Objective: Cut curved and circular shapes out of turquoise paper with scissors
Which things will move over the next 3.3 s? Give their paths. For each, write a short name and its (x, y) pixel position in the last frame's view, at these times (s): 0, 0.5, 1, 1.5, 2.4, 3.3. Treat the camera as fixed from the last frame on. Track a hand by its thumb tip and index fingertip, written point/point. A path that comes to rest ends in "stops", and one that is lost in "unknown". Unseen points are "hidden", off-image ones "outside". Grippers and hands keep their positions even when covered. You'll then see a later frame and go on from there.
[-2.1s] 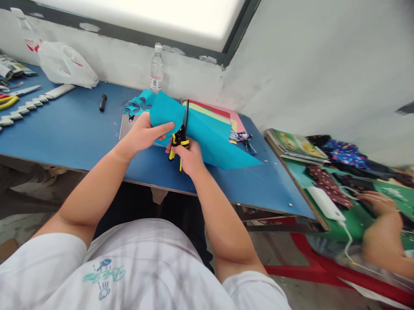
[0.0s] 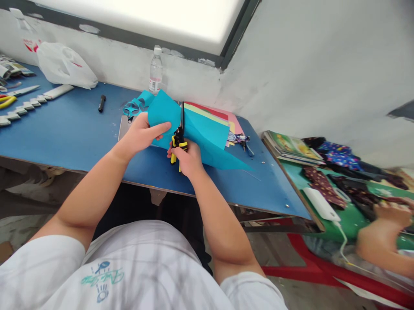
left hand: (179, 122)/(157, 134) (178, 124)/(156, 134) (179, 127)/(159, 137) (178, 129)/(157, 137) (177, 122)/(159, 134) (172, 113)/(158, 128)

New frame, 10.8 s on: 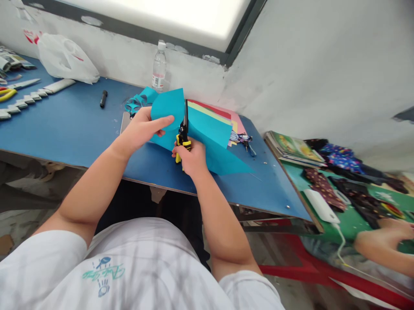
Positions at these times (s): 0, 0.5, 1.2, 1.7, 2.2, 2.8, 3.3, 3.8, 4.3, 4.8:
left hand: (178, 116)/(160, 126) (179, 115)/(158, 130) (182, 121)/(159, 134) (182, 123)/(159, 134) (183, 125)/(160, 135) (183, 123)/(160, 135) (184, 122)/(159, 134) (181, 119)/(158, 132) (179, 119)/(155, 130) (178, 118)/(155, 128)

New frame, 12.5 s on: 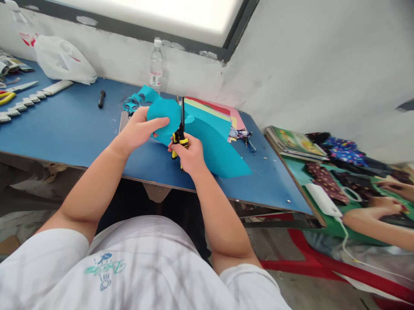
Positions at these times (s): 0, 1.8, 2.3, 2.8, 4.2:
left hand: (176, 122)/(154, 128) (174, 112)/(150, 126) (171, 112)/(147, 125) (172, 110)/(147, 126) (175, 121)/(152, 130)

